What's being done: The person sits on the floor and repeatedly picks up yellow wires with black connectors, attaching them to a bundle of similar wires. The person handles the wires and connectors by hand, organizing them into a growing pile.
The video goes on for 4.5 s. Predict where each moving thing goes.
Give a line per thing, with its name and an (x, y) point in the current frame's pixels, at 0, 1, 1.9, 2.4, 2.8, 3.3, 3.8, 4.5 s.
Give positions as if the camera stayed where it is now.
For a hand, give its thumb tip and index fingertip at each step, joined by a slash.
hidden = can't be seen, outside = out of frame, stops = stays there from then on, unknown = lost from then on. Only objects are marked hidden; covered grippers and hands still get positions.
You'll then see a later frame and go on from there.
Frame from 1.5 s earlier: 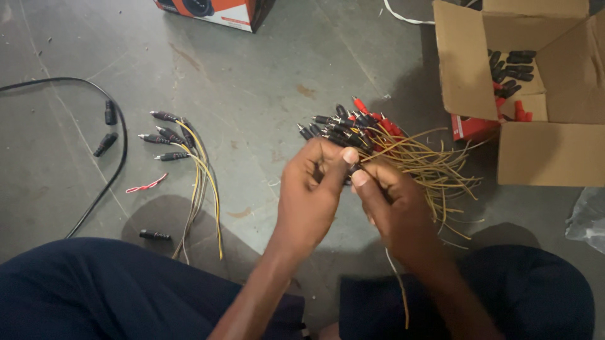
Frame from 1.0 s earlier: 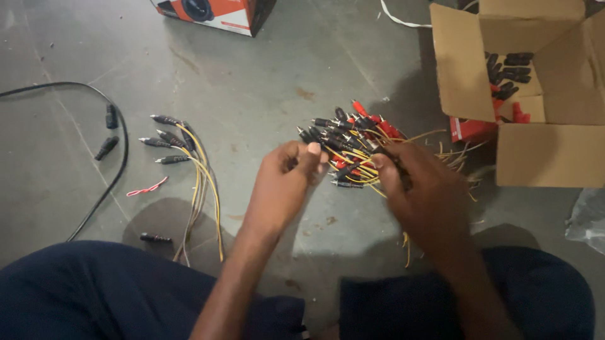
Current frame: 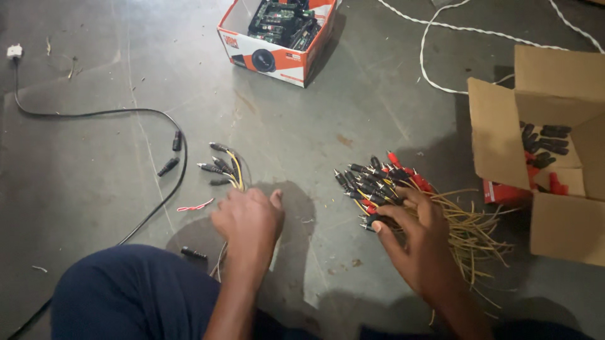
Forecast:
yellow wire with black connector: (222, 182) (387, 206) (390, 216) (387, 218) (392, 214) (404, 222) (407, 215) (397, 207)
left hand: (278, 195)/(253, 203) (363, 208)/(361, 191) (370, 195)/(356, 224) (364, 198)/(355, 228) (367, 192)/(361, 213) (377, 204)/(376, 211) (377, 195)/(382, 203) (379, 197)/(382, 206)
right hand: (376, 227)/(380, 210) (391, 224)/(379, 228) (383, 225)/(393, 206) (383, 231)/(392, 215) (392, 225)/(387, 207) (386, 221)/(385, 215) (393, 216)/(389, 215) (399, 221)/(398, 206)

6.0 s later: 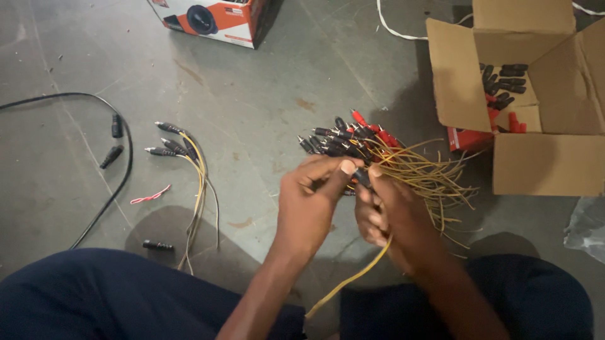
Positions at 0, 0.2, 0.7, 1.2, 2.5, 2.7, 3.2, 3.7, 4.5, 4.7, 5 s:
yellow wire with black connector: (362, 178) (356, 165) (372, 163) hidden hidden hidden hidden hidden hidden hidden hidden
yellow wire with black connector: (171, 127) (171, 127) (171, 127) (215, 138) (366, 191) (368, 191) (366, 192) (367, 184) (375, 191) (380, 198) (380, 198)
left hand: (351, 165)/(360, 163) (324, 152)/(325, 142) (251, 180)/(219, 179) (270, 158)/(248, 152) (346, 189)/(350, 177) (347, 194)/(349, 181) (343, 183)/(341, 187) (343, 176)/(336, 196) (337, 159)/(348, 164) stops
right hand: (376, 170)/(365, 196) (381, 174)/(375, 176) (375, 174)/(383, 151) (380, 165)/(376, 155) (380, 189)/(382, 217) (381, 189)/(377, 219) (362, 199)/(351, 184) (361, 195)/(372, 170) (361, 190)/(361, 192) (356, 191)/(357, 197) (357, 191)/(359, 197)

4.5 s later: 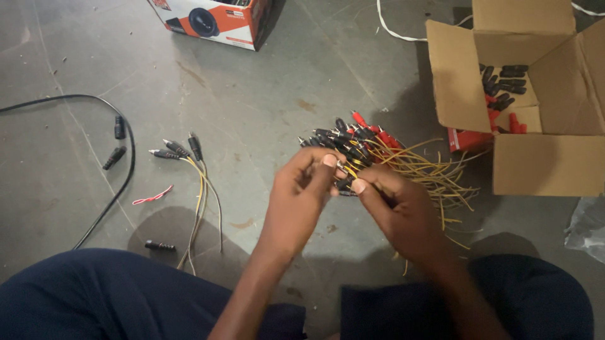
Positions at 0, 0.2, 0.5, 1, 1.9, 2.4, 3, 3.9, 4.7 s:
yellow wire with black connector: (371, 188) (375, 195) (376, 195) (361, 181) (362, 178) (365, 187) (356, 178) (361, 157) hidden
yellow wire with black connector: (166, 154) (166, 154) (166, 154) (166, 154) (166, 154) (166, 154) (166, 154) (163, 159) (359, 146)
left hand: (333, 156)/(344, 161) (329, 160)/(342, 164) (329, 158)/(342, 161) (340, 164)/(347, 164) (350, 172)/(357, 172) (352, 175)/(360, 170) (346, 167)/(354, 163) (251, 200)/(229, 202) (407, 251)/(391, 244)
right hand: (358, 188)/(358, 190) (353, 189)/(354, 194) (354, 188)/(356, 195) (359, 194)/(358, 174) (370, 187)/(361, 186) (375, 170)/(360, 205) (363, 184)/(356, 193) (366, 176)/(358, 156) (366, 165)/(351, 169)

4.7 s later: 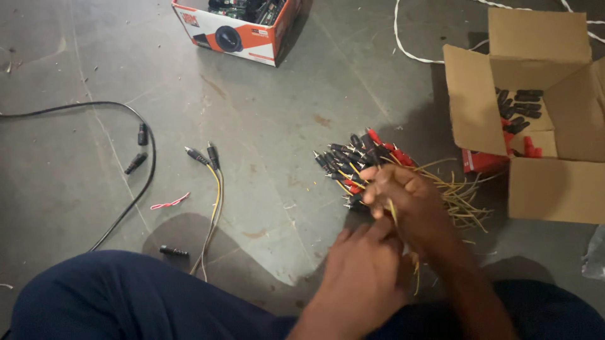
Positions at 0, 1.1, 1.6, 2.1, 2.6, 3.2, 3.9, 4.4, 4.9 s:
yellow wire with black connector: (372, 155) (375, 187) (376, 193) (366, 195) (376, 196) (375, 194) (374, 194) (389, 191) (394, 205)
left hand: (415, 258)/(400, 250) (361, 194)/(363, 176) (358, 193)/(360, 186) (351, 183)/(346, 200) (365, 192)/(359, 198) (354, 172)/(347, 200) (353, 176)/(355, 208) (344, 166)/(344, 203) (355, 170)/(357, 186)
right hand: (377, 174)/(362, 177) (390, 182)/(385, 209) (386, 186)/(394, 218) (368, 202)/(373, 190) (391, 190)/(392, 221) (374, 203)/(381, 186) (376, 206)/(383, 188) (386, 202)/(393, 182) (374, 200)/(373, 194)

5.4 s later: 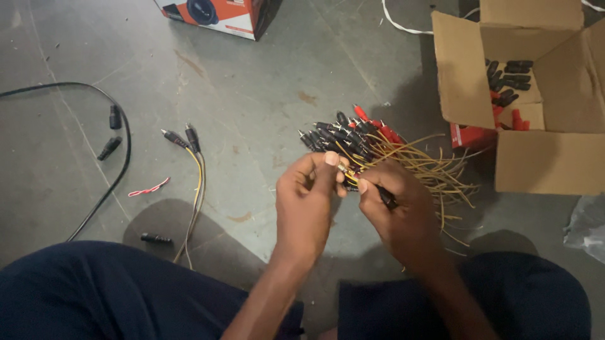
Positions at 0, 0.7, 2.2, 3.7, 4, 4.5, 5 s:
yellow wire with black connector: (384, 195) (362, 177) (365, 168) (361, 179) (358, 178) (355, 177) (398, 162)
left hand: (334, 153)/(347, 167) (342, 158)/(349, 163) (347, 154)/(360, 150) (347, 165)/(359, 164) (350, 164)/(363, 165) (345, 164)/(358, 167) (326, 172)/(319, 166)
right hand: (362, 187)/(363, 179) (364, 191)/(367, 170) (365, 184)/(367, 168) (375, 165)/(346, 186) (365, 180)/(355, 207) (357, 183)/(350, 199) (392, 169)/(400, 155)

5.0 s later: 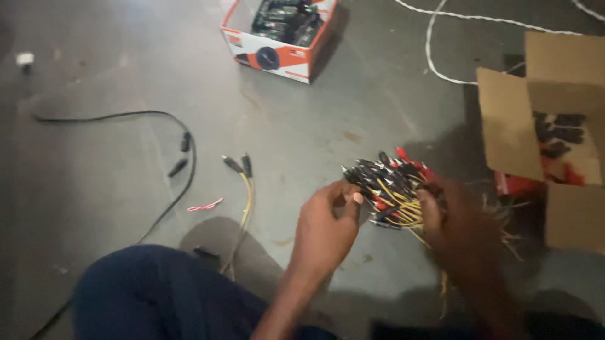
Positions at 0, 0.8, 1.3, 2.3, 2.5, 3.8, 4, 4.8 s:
yellow wire with black connector: (427, 191) (415, 192) hidden hidden hidden hidden hidden hidden
yellow wire with black connector: (248, 166) (248, 166) (248, 166) (373, 202) (377, 199) (386, 200) (389, 199) (402, 201)
left hand: (358, 193)/(352, 188) (241, 151)/(235, 143) (247, 165)/(244, 160) (356, 201)/(361, 197) (363, 205)/(365, 202) (374, 195)/(368, 215) (375, 196)/(368, 215) (374, 199)/(378, 198)
right hand: (421, 196)/(430, 184) (406, 194)/(409, 186) (400, 193)/(399, 190) (370, 220)/(364, 217) (386, 210)/(373, 219) (384, 217)/(382, 201) (381, 214)/(382, 198) (382, 209)/(381, 202)

